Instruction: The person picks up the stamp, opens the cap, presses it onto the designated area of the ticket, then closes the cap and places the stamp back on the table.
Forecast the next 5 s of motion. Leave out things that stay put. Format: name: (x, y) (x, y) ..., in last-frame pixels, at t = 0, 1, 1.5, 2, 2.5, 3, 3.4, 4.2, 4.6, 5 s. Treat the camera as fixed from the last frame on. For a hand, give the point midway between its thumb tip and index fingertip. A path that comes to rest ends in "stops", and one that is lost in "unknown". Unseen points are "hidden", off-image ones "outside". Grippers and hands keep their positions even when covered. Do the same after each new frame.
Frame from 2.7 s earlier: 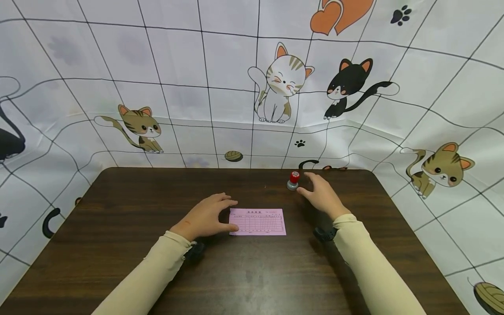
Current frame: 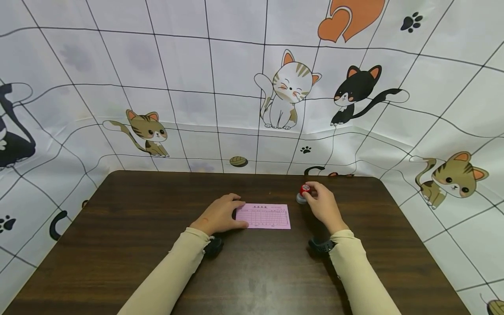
red and grey stamp: (304, 192) (305, 192) (307, 192) (306, 192) (306, 192) (305, 192) (303, 191) (294, 189) (285, 190) (279, 192)
round grey stamp cap: (302, 199) (303, 200) (304, 199) (303, 199) (302, 199) (300, 198) (299, 196) (287, 195) (277, 194) (269, 195)
right hand: (301, 189) (303, 189) (304, 191) (304, 190) (303, 190) (301, 190) (300, 189) (291, 189) (283, 189) (278, 192)

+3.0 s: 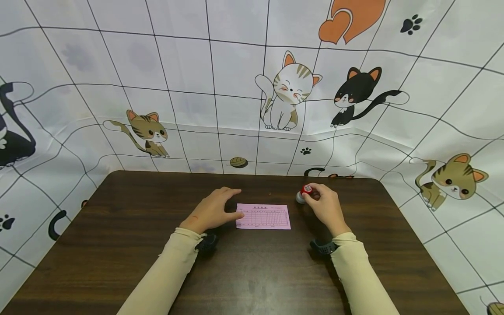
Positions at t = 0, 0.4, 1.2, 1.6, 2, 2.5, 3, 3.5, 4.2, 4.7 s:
red and grey stamp: (305, 192) (304, 192) (295, 190) (285, 191) (279, 193) (271, 197) (267, 198) stops
round grey stamp cap: (300, 199) (299, 197) (287, 196) (278, 195) (269, 196) (261, 199) (256, 200) stops
right hand: (301, 190) (300, 190) (291, 190) (283, 190) (278, 193) (271, 197) (267, 200) stops

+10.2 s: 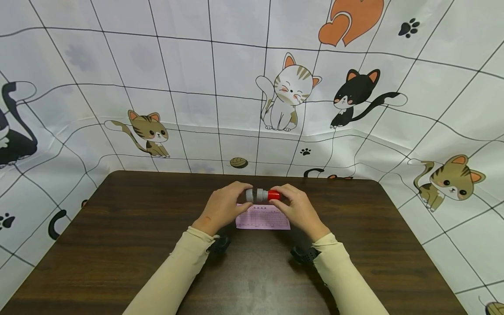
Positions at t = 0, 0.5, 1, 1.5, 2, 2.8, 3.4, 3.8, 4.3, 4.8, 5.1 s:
red and grey stamp: (269, 195) (273, 192) (277, 191) (280, 189) (282, 188) (285, 188) stops
round grey stamp cap: (250, 195) (243, 191) (238, 191) (234, 190) (227, 189) (213, 192) stops
left hand: (249, 195) (243, 191) (238, 190) (233, 190) (227, 189) (213, 193) (211, 196) (210, 194) (242, 204) (244, 218) (243, 217)
right hand: (267, 197) (272, 192) (275, 189) (279, 186) (282, 188) (285, 189) stops

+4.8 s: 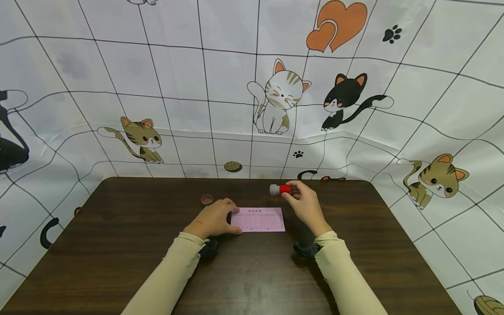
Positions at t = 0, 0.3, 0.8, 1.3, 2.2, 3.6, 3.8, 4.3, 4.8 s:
red and grey stamp: (280, 189) (280, 189) (281, 190) (282, 190) (284, 186) (274, 196) (274, 198) (272, 201) (271, 203)
right hand: (281, 190) (281, 190) (281, 190) (282, 189) (284, 183) (270, 195) (270, 197) (267, 199) (266, 201)

